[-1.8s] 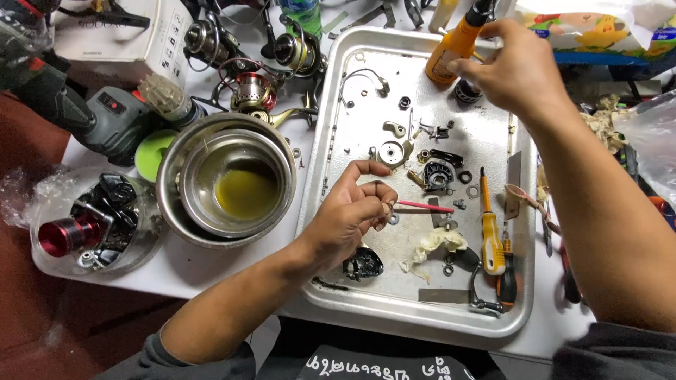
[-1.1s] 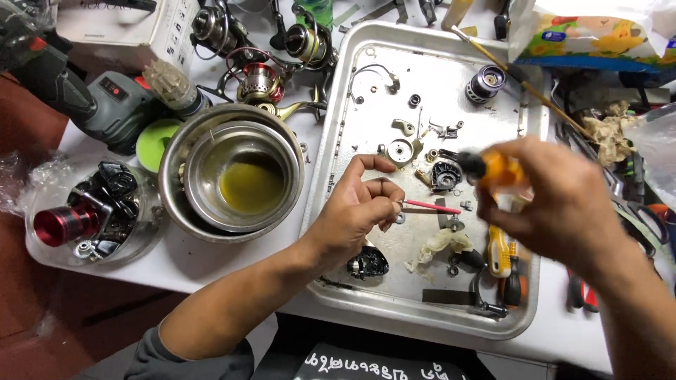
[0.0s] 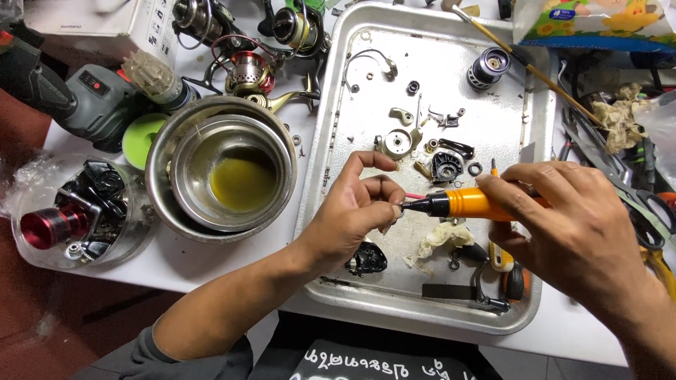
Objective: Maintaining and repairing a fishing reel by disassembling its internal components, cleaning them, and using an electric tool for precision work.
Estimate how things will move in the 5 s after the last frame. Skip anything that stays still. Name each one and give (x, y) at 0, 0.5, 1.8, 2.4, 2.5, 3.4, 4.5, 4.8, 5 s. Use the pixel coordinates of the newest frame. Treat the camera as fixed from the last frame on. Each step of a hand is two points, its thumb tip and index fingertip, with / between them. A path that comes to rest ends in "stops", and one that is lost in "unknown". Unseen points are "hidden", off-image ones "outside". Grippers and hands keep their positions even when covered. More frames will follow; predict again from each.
orange oil bottle with black nozzle: (478, 203) (479, 203) (480, 203) (497, 205) (499, 205) (499, 206) (499, 212) stops
small metal ball bearing: (400, 207) (401, 207) (403, 208) (419, 209) stops
left hand: (393, 214)/(392, 172) (395, 213)/(393, 172) (397, 215)/(393, 172) (413, 215)/(396, 171) stops
right hand: (496, 221)/(485, 181) (496, 223)/(487, 180) (500, 221)/(491, 180) (515, 231)/(510, 179) (516, 232)/(511, 180) (524, 224)/(509, 181) (523, 226)/(513, 184) stops

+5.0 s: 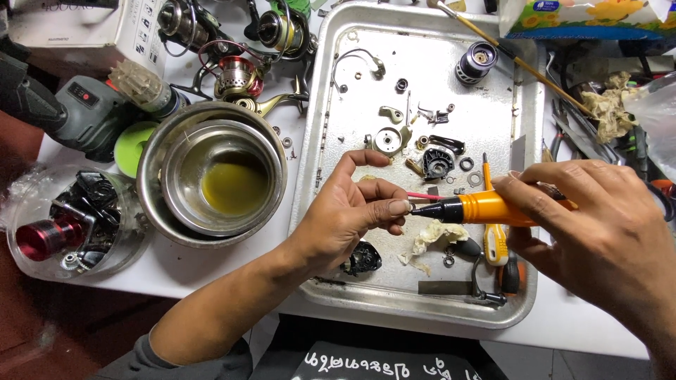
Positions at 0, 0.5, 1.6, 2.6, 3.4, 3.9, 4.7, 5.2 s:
orange oil bottle with black nozzle: (488, 207) (492, 204) (489, 202) (493, 204) (496, 204) (533, 80) (435, 38) (435, 38)
right hand: (512, 216)/(501, 180) (526, 209)/(510, 178) (513, 211)/(503, 174) (526, 209)/(511, 176) (527, 212)/(511, 176) (497, 108)/(526, 73) (460, 106)/(476, 79) (407, 218)/(426, 187)

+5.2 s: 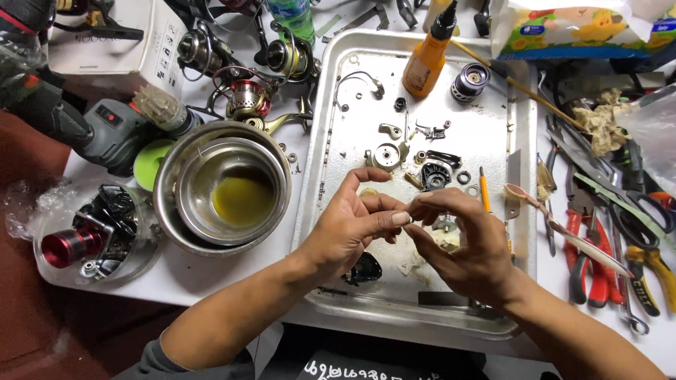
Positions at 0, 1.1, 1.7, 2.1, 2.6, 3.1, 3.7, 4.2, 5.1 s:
small metal ball bearing: (410, 216) (389, 219) (385, 217) (382, 208) (388, 214) (383, 213) (379, 203) stops
left hand: (404, 217)/(387, 176) (381, 220)/(378, 179) (381, 219)/(379, 178) (378, 213)/(368, 173) (383, 216)/(373, 177) (382, 216)/(374, 177) (372, 208)/(360, 170) (376, 212)/(364, 172) (376, 211)/(366, 170)
right hand: (403, 226)/(419, 197) (419, 258)/(434, 197) (420, 263)/(428, 183) (427, 281)/(429, 179) (455, 253)/(451, 173) (434, 286)/(428, 180) (438, 287)/(428, 178) (436, 284)/(427, 178) (431, 284)/(425, 178)

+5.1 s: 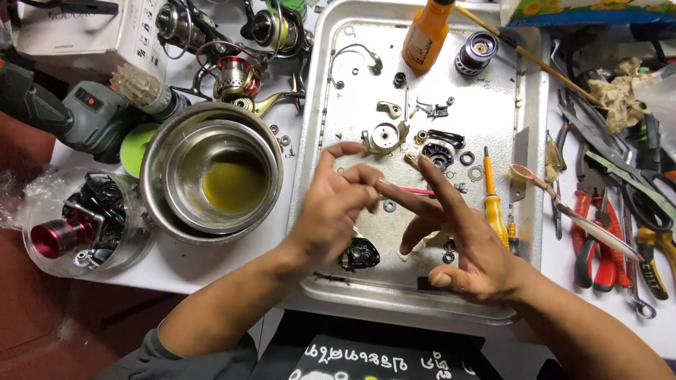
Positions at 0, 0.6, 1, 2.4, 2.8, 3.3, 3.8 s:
small metal ball bearing: (378, 190) (378, 192) (376, 191) (384, 197) (384, 204) (400, 215) (409, 209)
left hand: (372, 197)/(362, 153) (379, 203)/(368, 158) (369, 195)/(359, 153) (379, 205)/(371, 160) (382, 210)/(378, 165) (397, 221)/(386, 172) (403, 216)/(379, 152)
right hand: (429, 276)/(424, 161) (430, 278)/(427, 159) (434, 279)/(430, 161) (465, 254)/(446, 169) (443, 255)/(425, 168) (407, 225)/(404, 204) (419, 218)/(418, 211)

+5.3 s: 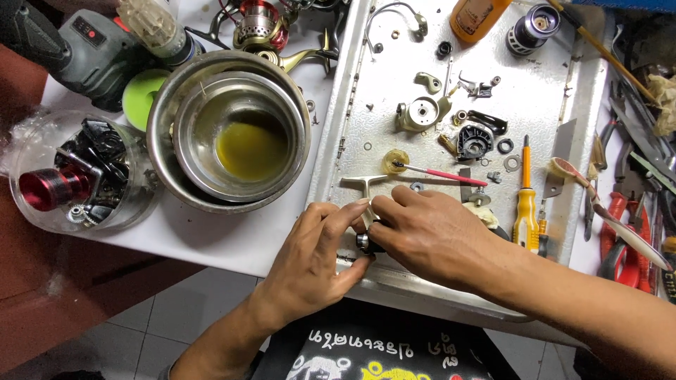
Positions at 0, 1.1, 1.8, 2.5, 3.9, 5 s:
crumpled stained white tissue: (481, 214) (481, 214) (481, 214) (459, 237) (489, 212) (502, 192)
open black reel body with silver foot: (369, 239) (373, 239) (379, 236) (403, 251) (411, 259) (411, 259)
left hand: (366, 255)/(362, 201) (371, 257)/(362, 197) (370, 252)/(363, 198) (406, 264)/(410, 220) (469, 220)/(453, 205) (420, 167)/(471, 92)
right hand: (381, 234)/(387, 234) (403, 248)/(382, 240) (395, 256)/(379, 246) (475, 239)/(467, 219) (489, 218)/(485, 189) (472, 202)/(495, 171)

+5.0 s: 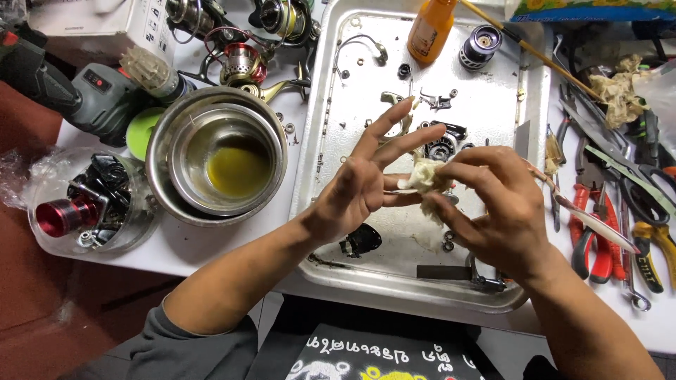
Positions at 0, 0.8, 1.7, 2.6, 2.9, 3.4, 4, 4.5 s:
crumpled stained white tissue: (426, 179) (406, 192) (440, 172) (421, 176) (448, 204) (447, 185) (412, 218) (404, 237)
left hand: (353, 164)/(408, 102) (287, 165)/(384, 95) (320, 248)/(394, 105) (419, 201)/(418, 164) (427, 219)/(435, 181) (416, 204)/(431, 182) (361, 151)/(351, 109) (365, 153)/(361, 157)
right hand: (428, 198)/(442, 169) (417, 206)/(418, 197) (453, 185)/(441, 150) (430, 204)/(438, 190) (436, 212)/(439, 188) (438, 206)/(446, 189) (411, 233)/(431, 227) (413, 236)/(420, 211)

